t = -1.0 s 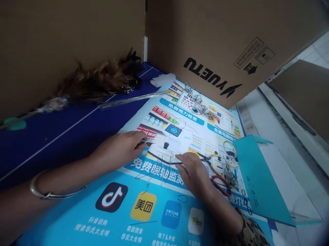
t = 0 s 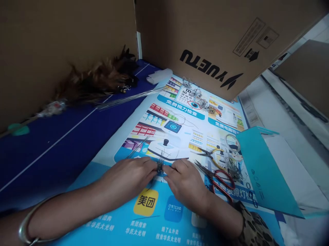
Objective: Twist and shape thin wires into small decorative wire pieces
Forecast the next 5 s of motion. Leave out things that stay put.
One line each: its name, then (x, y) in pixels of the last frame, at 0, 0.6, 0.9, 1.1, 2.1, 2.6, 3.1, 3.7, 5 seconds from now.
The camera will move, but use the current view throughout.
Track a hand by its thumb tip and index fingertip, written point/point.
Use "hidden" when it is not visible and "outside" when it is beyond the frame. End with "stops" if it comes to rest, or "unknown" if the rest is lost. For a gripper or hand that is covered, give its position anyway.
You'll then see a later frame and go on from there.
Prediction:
bundle of thin looped wires: (160, 167) (162, 166) (165, 163) (164, 161) (169, 163) (170, 165) (170, 171) (175, 171) (170, 177)
left hand: (153, 169)/(153, 172) (156, 169)/(157, 167) (163, 170)/(160, 164) (162, 166)/(158, 165) (171, 165)/(167, 164) (169, 160)/(167, 162) (170, 169)/(171, 167) (171, 173)/(170, 168) (174, 182)/(172, 171)
right hand: (167, 176)/(164, 167) (172, 173)/(167, 169) (186, 157)/(181, 157) (187, 158)/(182, 157) (185, 163)/(179, 162) (168, 178)/(169, 168) (167, 176)/(172, 179) (173, 181)/(171, 166) (169, 184)/(168, 182)

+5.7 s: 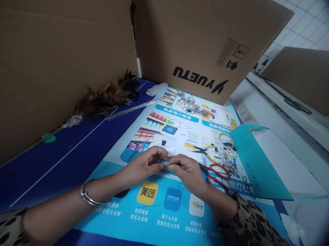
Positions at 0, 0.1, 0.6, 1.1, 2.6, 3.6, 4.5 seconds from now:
bundle of thin looped wires: (165, 163) (165, 159) (160, 155) (169, 164) (167, 171) (158, 152) (158, 154)
left hand: (166, 163)/(167, 158) (163, 160)/(166, 156) (159, 153)/(159, 151) (164, 164)/(170, 161) (165, 170)/(166, 174) (159, 154)/(159, 157) (161, 157)/(160, 162)
right hand: (170, 165)/(167, 166) (172, 164)/(169, 165) (170, 166)/(168, 166) (168, 172)/(167, 178) (164, 176)/(163, 185) (183, 160)/(173, 156) (183, 170)/(183, 169)

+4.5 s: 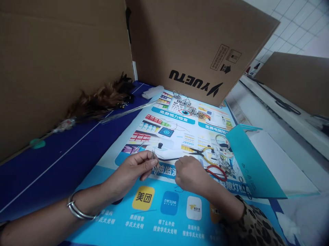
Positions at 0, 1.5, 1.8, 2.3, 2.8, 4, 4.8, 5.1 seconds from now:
bundle of thin looped wires: (154, 157) (166, 184) (169, 198) (167, 197) (165, 173) (168, 178) stops
left hand: (157, 160)/(156, 165) (162, 187)/(164, 190) (161, 204)/(165, 203) (161, 201)/(164, 203) (160, 175)/(164, 171) (155, 175)/(164, 172) (158, 174)/(161, 175) (158, 178)/(159, 178)
right hand: (180, 172)/(180, 172) (173, 163)/(170, 161) (165, 156)/(164, 157) (163, 156)/(163, 156) (185, 173)/(185, 173) (184, 181)/(174, 178) (184, 181)/(177, 180) (184, 182)/(177, 182)

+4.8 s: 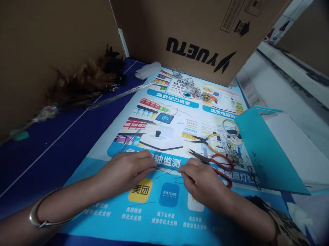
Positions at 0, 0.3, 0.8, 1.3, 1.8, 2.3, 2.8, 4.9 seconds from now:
bundle of thin looped wires: (168, 171) (167, 172) (168, 177) (167, 176) (169, 178) (169, 178) (168, 175) (164, 173)
left hand: (153, 168)/(158, 168) (155, 171)/(157, 170) (153, 173)/(159, 172) (160, 180)/(166, 170) (152, 168)/(159, 170) (159, 172)/(164, 167) (155, 175)/(165, 175) (150, 176)/(158, 174)
right hand: (185, 174)/(177, 173) (185, 175)/(177, 174) (186, 178)/(178, 177) (177, 176)/(170, 176) (192, 160)/(178, 162) (182, 164)/(176, 164) (173, 176)/(167, 173) unknown

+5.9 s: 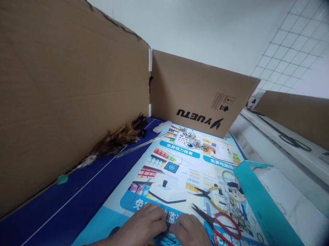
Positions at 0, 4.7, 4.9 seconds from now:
bundle of thin looped wires: (167, 238) (171, 244) (168, 245)
tangled clump of shaped wire pieces: hidden (198, 206) (177, 212)
left hand: outside/(165, 238) outside/(169, 237) (161, 233)/(168, 216)
right hand: (169, 243)/(173, 231) (201, 198)/(200, 196) (183, 208)/(181, 204)

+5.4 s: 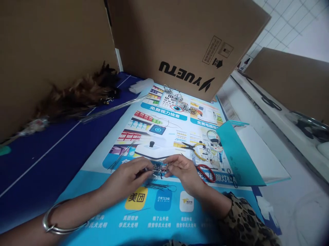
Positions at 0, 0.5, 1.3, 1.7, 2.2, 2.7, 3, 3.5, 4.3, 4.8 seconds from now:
tangled clump of shaped wire pieces: (159, 170) (156, 171) (153, 172) (157, 169) (159, 169) (162, 170) (164, 171) (178, 175) stops
left hand: (150, 171)/(153, 172) (149, 169)/(154, 169) (148, 168)/(149, 173) (148, 163)/(148, 168) (152, 164)/(152, 168) (149, 167)/(151, 168) (149, 172)/(154, 169) (154, 169)/(161, 158) (172, 170)/(181, 162) (169, 164)/(178, 155)
right hand: (169, 166)/(167, 162) (179, 157)/(178, 154) (176, 160)/(176, 151) (172, 163)/(169, 157) (167, 167)/(166, 170) (179, 161)/(177, 166) (182, 166)/(179, 166) (196, 173)/(195, 164) (200, 171)/(200, 165) (200, 168)/(198, 164)

